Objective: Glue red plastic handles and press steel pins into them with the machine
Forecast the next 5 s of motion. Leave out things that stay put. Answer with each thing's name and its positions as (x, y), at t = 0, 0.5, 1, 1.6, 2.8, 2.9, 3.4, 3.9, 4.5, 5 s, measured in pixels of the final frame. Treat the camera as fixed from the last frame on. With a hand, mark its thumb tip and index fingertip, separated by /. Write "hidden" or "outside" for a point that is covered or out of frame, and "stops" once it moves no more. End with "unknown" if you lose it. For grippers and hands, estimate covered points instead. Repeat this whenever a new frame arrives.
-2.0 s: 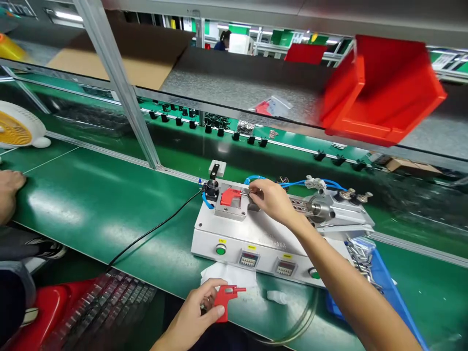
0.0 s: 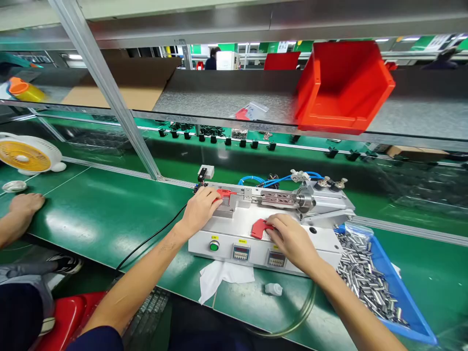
red plastic handle: (259, 228) (260, 233) (260, 233) (256, 227) (308, 215) (308, 217) (237, 263) (236, 265) (240, 265) (233, 274)
white wiping cloth: (222, 276) (222, 276) (222, 276) (222, 276) (226, 277) (227, 279) (199, 269) (212, 259) (209, 262) (203, 274)
left hand: (219, 197)/(219, 201) (205, 253)/(208, 249) (214, 244)/(216, 245) (213, 277)/(216, 278) (209, 290)/(217, 286) (206, 291)/(215, 292) (194, 257)/(196, 261) (205, 259)/(209, 254) (203, 260)/(207, 260) (204, 258)/(207, 260)
right hand: (269, 227)/(264, 227) (317, 266)/(313, 262) (307, 261)/(308, 263) (272, 227)/(264, 228) (285, 216)/(278, 199) (284, 217)/(280, 199) (214, 255)/(222, 240) (209, 261)/(221, 245) (210, 262)/(222, 248) (208, 268)/(219, 249)

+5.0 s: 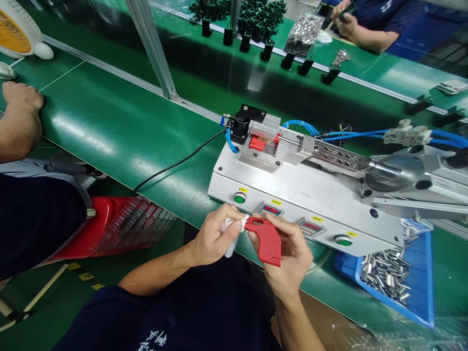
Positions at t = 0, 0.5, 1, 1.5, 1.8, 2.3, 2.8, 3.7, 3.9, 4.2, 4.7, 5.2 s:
red plastic handle: (267, 239) (268, 243) (265, 241) (259, 243) (274, 231) (295, 237) (278, 241) (267, 238) (261, 241) (258, 238) (237, 241) (252, 241)
white wiping cloth: (233, 232) (236, 241) (232, 239) (231, 237) (241, 226) (242, 231) (243, 241) (235, 227) (238, 232) (230, 241) (216, 256) (233, 222)
left hand: (240, 220)/(242, 221) (244, 224)/(239, 225) (245, 223)/(236, 228) (241, 221)/(235, 227) (243, 239)/(249, 235) (238, 211)/(237, 218) (252, 230)/(248, 226) (246, 228)/(238, 234) (243, 222)/(233, 237) (240, 226)/(232, 236) (245, 223)/(229, 247) (235, 230)/(227, 240)
right hand: (245, 233)/(263, 216) (246, 240)/(263, 218) (246, 238)/(261, 222) (245, 240)/(256, 225) (256, 231)/(260, 218) (273, 234)/(278, 214) (258, 234)/(267, 216) (257, 233)/(254, 221) (252, 238)/(248, 224) (252, 233)/(246, 221) (244, 254)/(230, 244) (249, 239)/(242, 230)

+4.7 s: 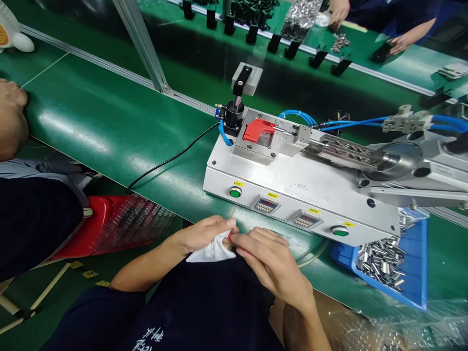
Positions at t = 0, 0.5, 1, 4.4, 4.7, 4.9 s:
red plastic handle: (233, 235) (247, 234) (248, 258) hidden hidden (81, 125)
white wiping cloth: (212, 251) (228, 217) (217, 261) (233, 221) stops
left hand: (239, 217)/(225, 242) (228, 224)/(222, 235) (242, 220)/(229, 244) unknown
right hand: (239, 248)/(224, 238) (243, 232)/(237, 224) (244, 250)/(229, 243) outside outside outside

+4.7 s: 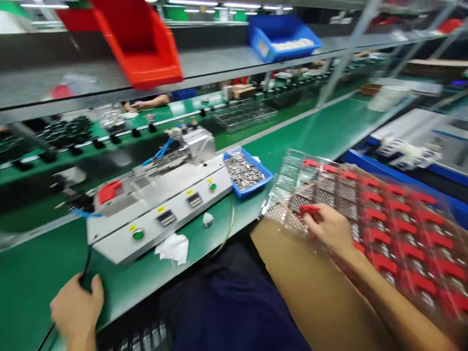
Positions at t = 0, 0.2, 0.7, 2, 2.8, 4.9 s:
red plastic handle: (310, 210) (279, 218) (174, 265) (168, 243) (168, 244) (167, 239)
left hand: (95, 273)/(84, 274) (91, 272)/(80, 269) (150, 274)/(154, 259) (168, 241)/(170, 241) (167, 241)/(170, 243) (164, 237)/(170, 238)
right hand: (305, 210)/(302, 212) (268, 220)/(266, 218) (166, 267)/(172, 270) (192, 225)/(198, 227) (198, 224)/(199, 222) unknown

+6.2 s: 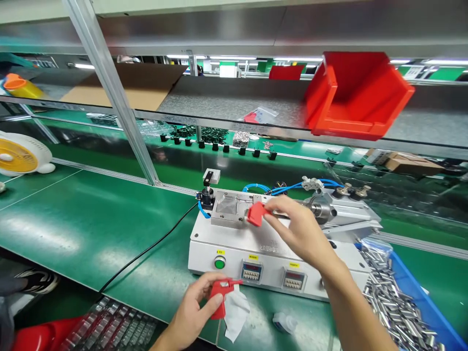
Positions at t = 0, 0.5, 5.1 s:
red plastic handle: (257, 213) (142, 237) (142, 237)
red plastic handle: (221, 293) (236, 196) (221, 207)
left hand: (220, 287)/(224, 274) (230, 197)/(233, 195) outside/(238, 333)
right hand: (267, 207)/(264, 210) (306, 263)/(301, 252) outside

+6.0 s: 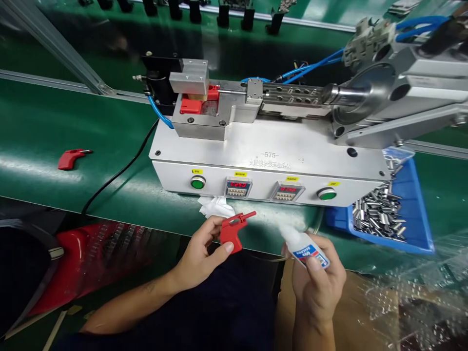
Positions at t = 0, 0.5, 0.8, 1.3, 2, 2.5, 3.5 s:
red plastic handle: (233, 231) (233, 234) (233, 233) (230, 231) (206, 222) (208, 222) (217, 212)
white glue bottle: (304, 247) (294, 250) (294, 250) (292, 244) (271, 226) stops
left hand: (232, 241)/(233, 227) (233, 244)/(233, 230) (233, 243)/(233, 230) (231, 240)/(232, 225) (208, 226)/(203, 216) (208, 226)/(205, 216) (213, 218)/(218, 209)
right hand: (307, 251)/(298, 241) (291, 245)/(285, 246) (290, 245)/(285, 246) (291, 241)/(285, 238) (287, 264)/(293, 242) (361, 210)/(369, 211) (261, 70)/(249, 88)

